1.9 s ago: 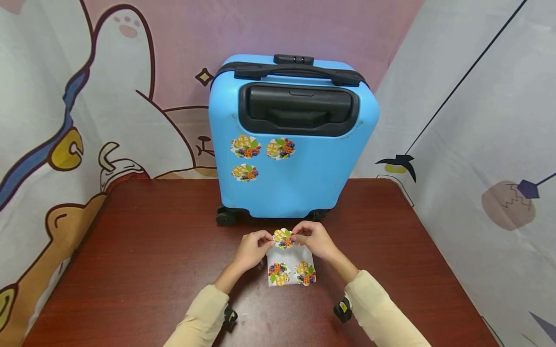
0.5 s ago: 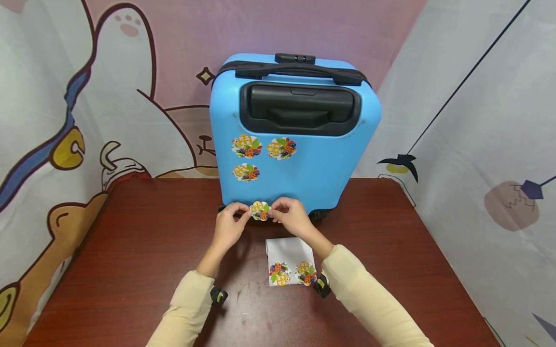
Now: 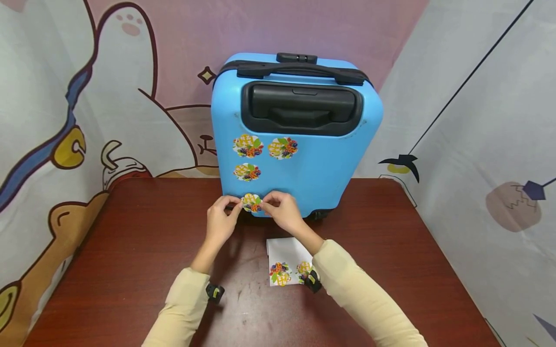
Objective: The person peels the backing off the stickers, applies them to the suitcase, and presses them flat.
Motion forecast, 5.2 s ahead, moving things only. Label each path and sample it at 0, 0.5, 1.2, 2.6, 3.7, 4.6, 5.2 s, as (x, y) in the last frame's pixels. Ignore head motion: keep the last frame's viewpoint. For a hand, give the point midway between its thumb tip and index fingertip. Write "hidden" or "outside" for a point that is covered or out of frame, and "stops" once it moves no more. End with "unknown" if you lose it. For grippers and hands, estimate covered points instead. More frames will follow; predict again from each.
right hand: (266, 205) (264, 199) (263, 195) (263, 194) (257, 193) (256, 202) (255, 193)

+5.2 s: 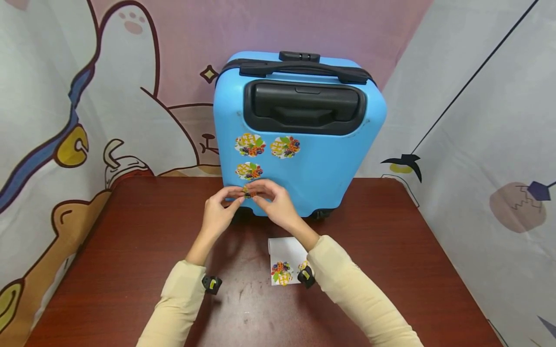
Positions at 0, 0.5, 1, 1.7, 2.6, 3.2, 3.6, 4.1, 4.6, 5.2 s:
left hand: (249, 193) (249, 194) (249, 194) (249, 194) (250, 198) (262, 221) (269, 239) (274, 251) (278, 258) (276, 259)
right hand: (257, 192) (261, 204) (256, 192) (260, 204) (274, 209) (299, 227) (314, 239) (318, 251) (319, 255) (319, 256)

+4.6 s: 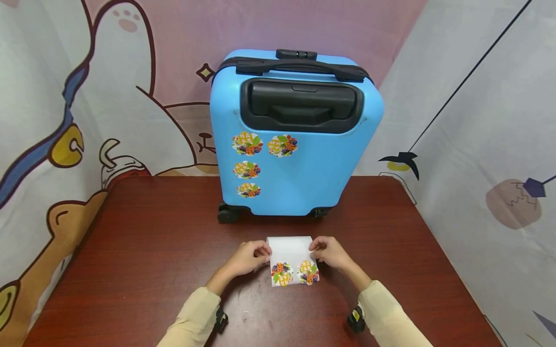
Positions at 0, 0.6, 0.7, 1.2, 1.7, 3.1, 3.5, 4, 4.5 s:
round fruit sticker: (281, 274) (280, 272) (280, 272) (278, 265) (276, 258) stops
white sticker backing sheet: (293, 260) (291, 260) (292, 260) (291, 255) (289, 250) stops
left hand: (276, 257) (275, 258) (275, 258) (276, 251) (274, 247) (278, 244) stops
right hand: (317, 253) (317, 254) (317, 254) (317, 250) (317, 243) (298, 244) (292, 246) (291, 249) (292, 251)

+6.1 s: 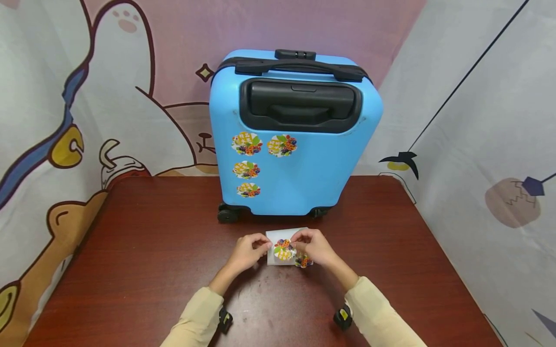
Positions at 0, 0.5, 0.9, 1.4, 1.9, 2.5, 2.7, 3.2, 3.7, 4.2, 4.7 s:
round fruit sticker: (284, 250) (283, 244) (282, 239) (282, 226) (280, 209) (281, 199) (280, 198) (279, 194) stops
left hand: (277, 246) (278, 246) (278, 242) (278, 228) (277, 212) (277, 202) (277, 201) (276, 196) stops
right hand: (297, 245) (296, 239) (296, 235) (295, 222) (294, 206) (295, 197) (294, 196) (294, 193) stops

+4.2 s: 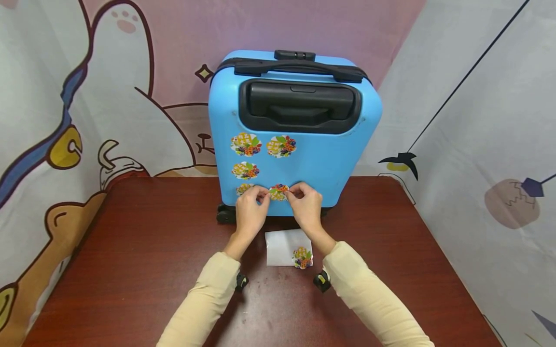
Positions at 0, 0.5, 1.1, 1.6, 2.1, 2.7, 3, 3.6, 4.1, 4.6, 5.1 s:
right hand: (293, 191) (294, 191) (296, 192) (295, 194) (287, 191) (286, 193) (285, 199) (287, 188) (285, 190) (285, 196) (284, 203)

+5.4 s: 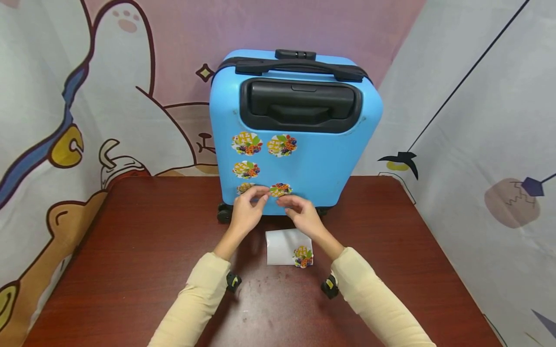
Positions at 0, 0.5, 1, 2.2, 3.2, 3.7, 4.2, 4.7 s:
left hand: (275, 192) (275, 194) (275, 194) (274, 199) (272, 227) (271, 239) (275, 249) (275, 242)
right hand: (287, 204) (289, 203) (284, 190) (293, 207) (312, 238) (315, 248) (313, 251) (312, 247)

